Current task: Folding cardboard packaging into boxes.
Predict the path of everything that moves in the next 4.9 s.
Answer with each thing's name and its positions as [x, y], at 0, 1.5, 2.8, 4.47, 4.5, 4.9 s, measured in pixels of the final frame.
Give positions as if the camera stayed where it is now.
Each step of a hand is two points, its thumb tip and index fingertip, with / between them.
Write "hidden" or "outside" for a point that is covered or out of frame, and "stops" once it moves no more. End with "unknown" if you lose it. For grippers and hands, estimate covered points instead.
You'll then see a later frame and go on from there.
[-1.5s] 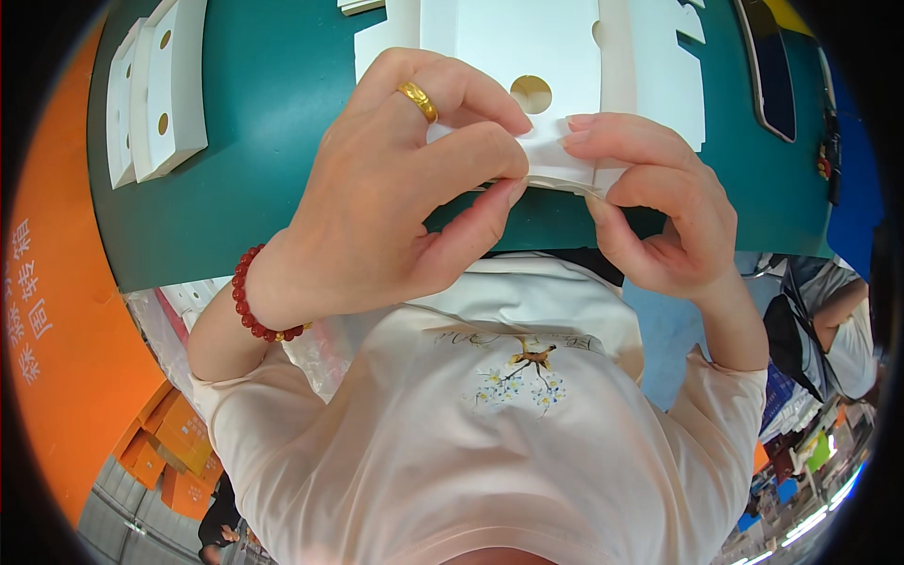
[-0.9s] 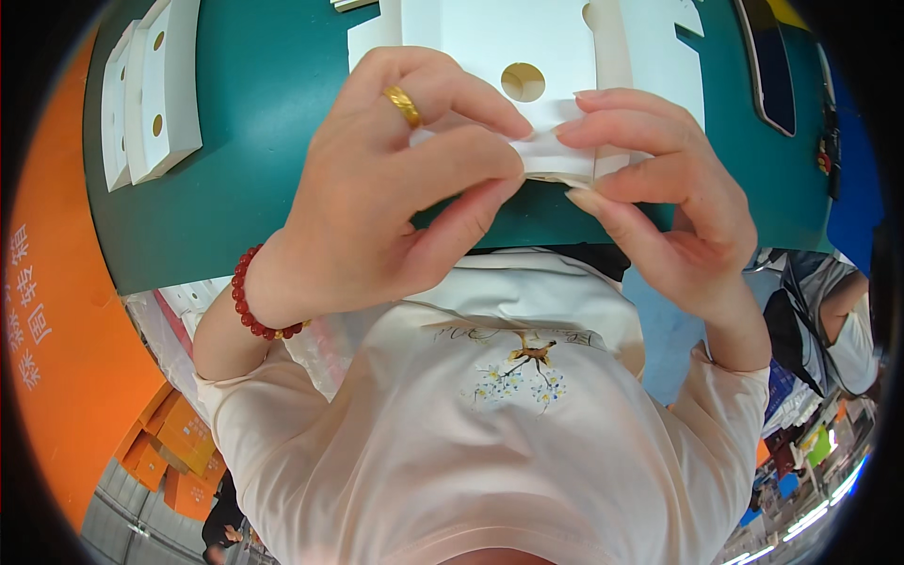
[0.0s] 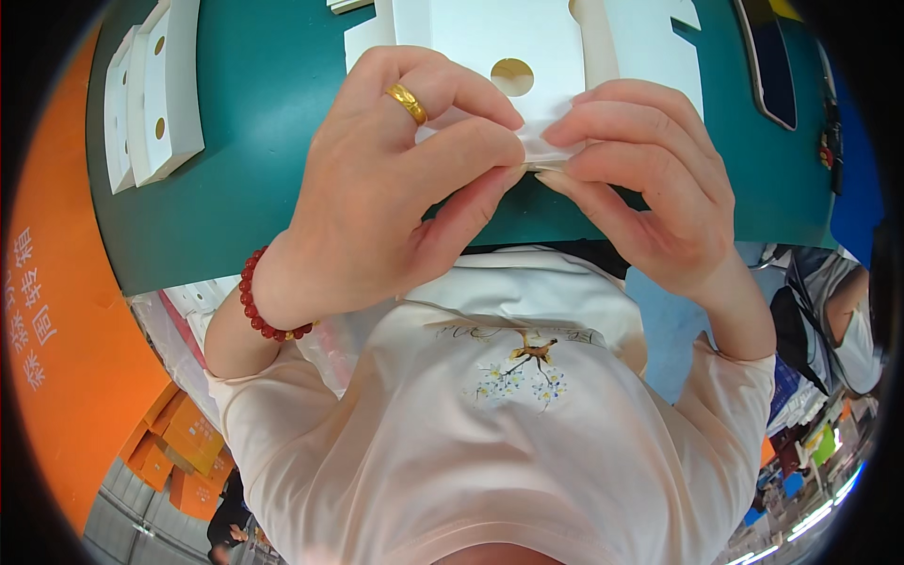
white cardboard box with round holes: [503, 35] [490, 30] [510, 28] outside [458, 1] [461, 6]
left hand: [476, 163]/[506, 158] [431, 155]/[434, 157] [448, 183]/[470, 143] [489, 209]/[476, 180] [490, 211]/[473, 184] [513, 186]/[471, 191]
right hand: [561, 174]/[581, 162] [520, 150]/[510, 143] [571, 188]/[572, 162] [585, 184]/[594, 138] [584, 187]/[593, 141] [587, 182]/[623, 139]

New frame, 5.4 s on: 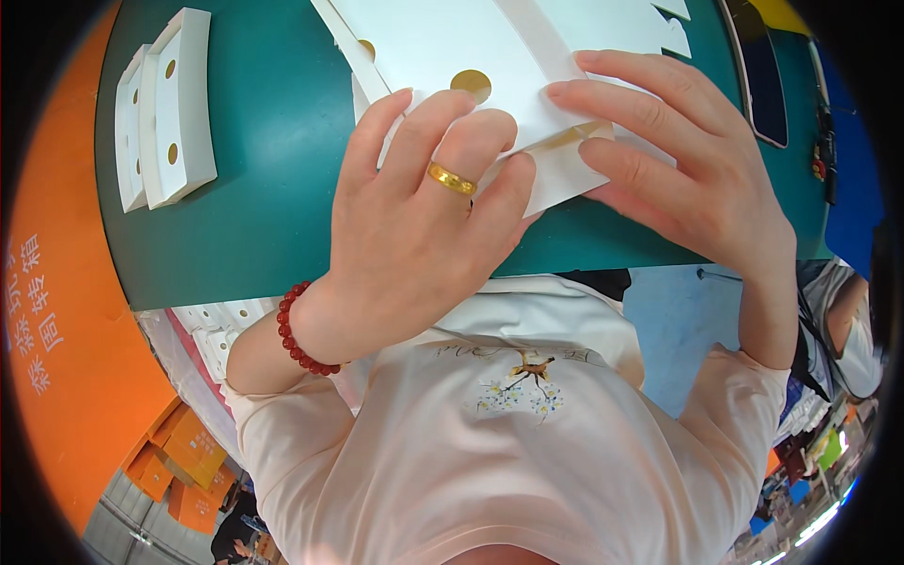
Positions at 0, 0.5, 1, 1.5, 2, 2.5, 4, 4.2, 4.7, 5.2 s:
white cardboard box with round holes: [449, 45] [456, 55] [490, 50] [474, 52] [470, 53] [470, 50] [465, 59] [462, 58] [464, 60] [473, 62]
left hand: [502, 202]/[526, 158] [485, 204]/[520, 173] [463, 214]/[474, 174] [479, 179]/[494, 160] [493, 161]/[486, 156] [510, 153]/[523, 146] [457, 169]/[464, 162] [440, 158]/[456, 158] [441, 160]/[459, 158] [446, 164]/[463, 162]
right hand: [612, 182]/[623, 153] [626, 183]/[641, 171] [578, 177]/[623, 146] [637, 203]/[599, 148] [576, 175]/[582, 129] [600, 148]/[601, 142] [529, 156]/[523, 124] [538, 179]/[534, 157] [544, 176]/[536, 159] [556, 202]/[548, 176]

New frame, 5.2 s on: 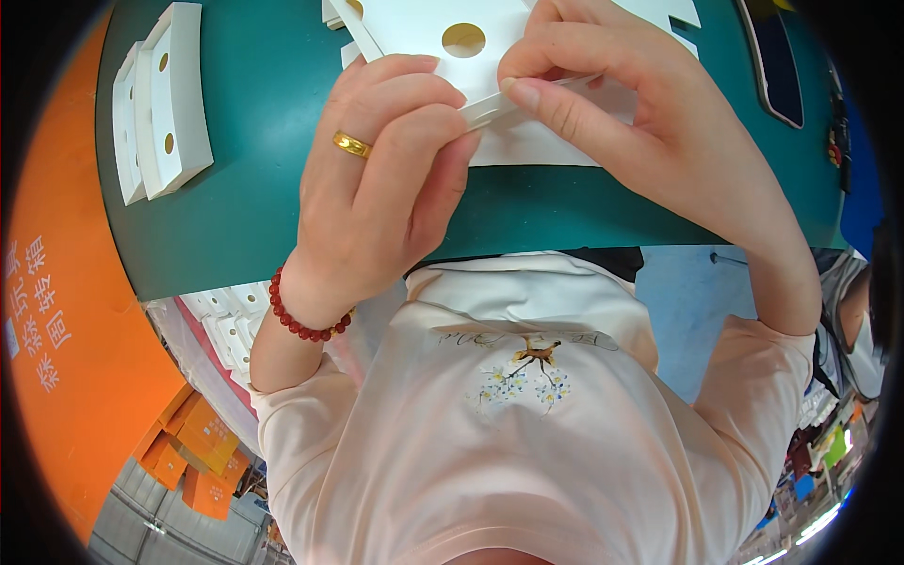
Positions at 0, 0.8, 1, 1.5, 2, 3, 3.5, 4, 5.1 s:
white cardboard box with round holes: [449, 17] [449, 21] [444, 22] [442, 25] [436, 23] outside outside [124, 77] [158, 97]
left hand: [436, 128]/[450, 122] [429, 130]/[451, 124] [439, 129]/[454, 122] [439, 154]/[433, 149] [448, 139]/[443, 127] [468, 191]/[444, 163] [473, 154]/[448, 153] [196, 142]/[170, 172] outside
right hand: [547, 152]/[537, 125] [537, 154]/[518, 125] [520, 153]/[506, 112] [549, 143]/[535, 117] [583, 127]/[575, 122] [496, 179]/[498, 168] [522, 169]/[505, 143] [594, 122]/[571, 87] [619, 107]/[617, 79]

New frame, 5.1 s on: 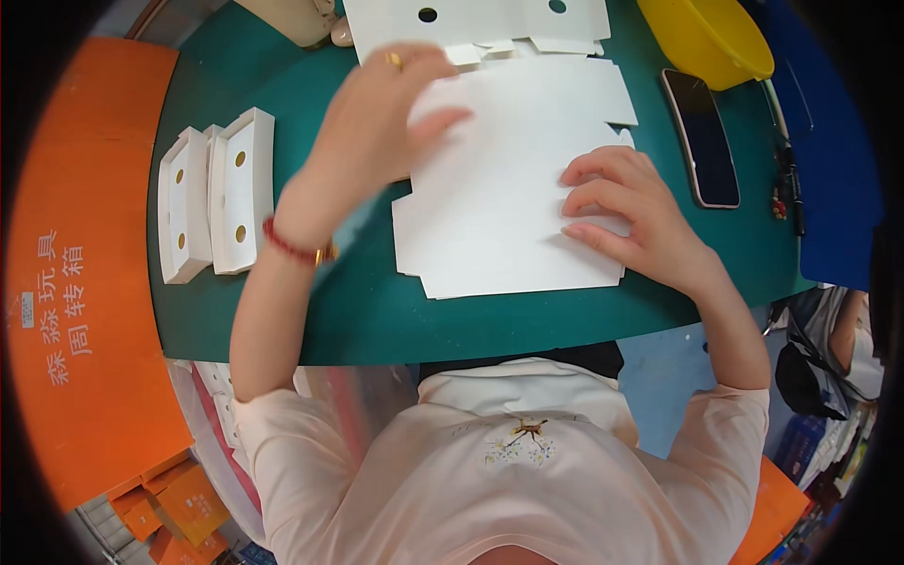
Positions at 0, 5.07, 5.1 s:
left hand: [459, 120]/[451, 85] [88, 241]/[118, 102] [79, 280]/[94, 152]
right hand: [580, 237]/[577, 215] [570, 206]/[570, 198] [568, 206]/[569, 199]

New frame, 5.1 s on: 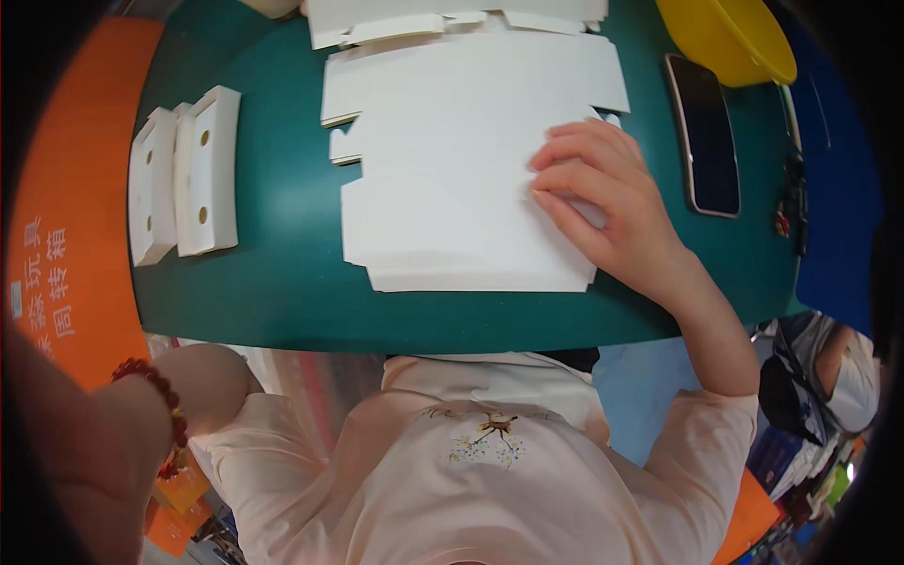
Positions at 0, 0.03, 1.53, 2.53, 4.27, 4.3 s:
white cardboard box blank with round holes: [455, 10] [455, 10] outside [464, 160] [482, 153] [483, 151]
right hand: [547, 197]/[546, 189] [545, 197]/[545, 190] [646, 81]/[613, 69] [566, 215]/[545, 151] [529, 188]/[504, 149] [530, 188]/[506, 149]

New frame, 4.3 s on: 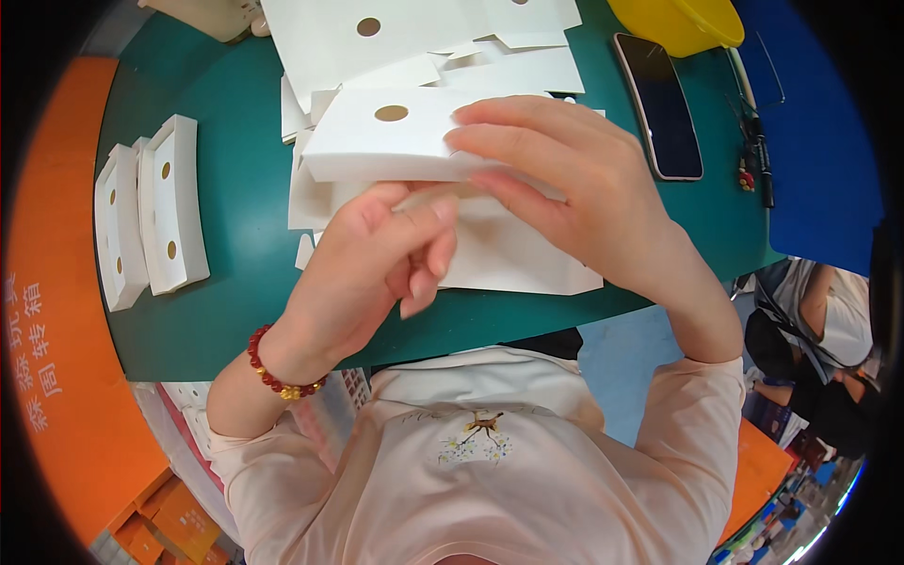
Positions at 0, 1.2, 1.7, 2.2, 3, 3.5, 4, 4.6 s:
white cardboard box blank with round holes: [446, 138] [454, 176] [450, 177] [447, 189] [444, 193] [439, 189] [434, 168] [435, 189]
left hand: [449, 195]/[457, 229] [419, 270]/[442, 252] [429, 267]/[444, 254] [421, 282]/[440, 259] [426, 273]/[445, 258] [422, 262]/[436, 244] [413, 246]/[429, 229] [417, 284]/[439, 252]
right hand: [495, 175]/[467, 139] [513, 263]/[481, 244] [486, 210]/[485, 208] [524, 265]/[488, 245] [528, 264]/[488, 252] [521, 262]/[489, 243] [515, 228]/[504, 216] [503, 219]/[406, 128]

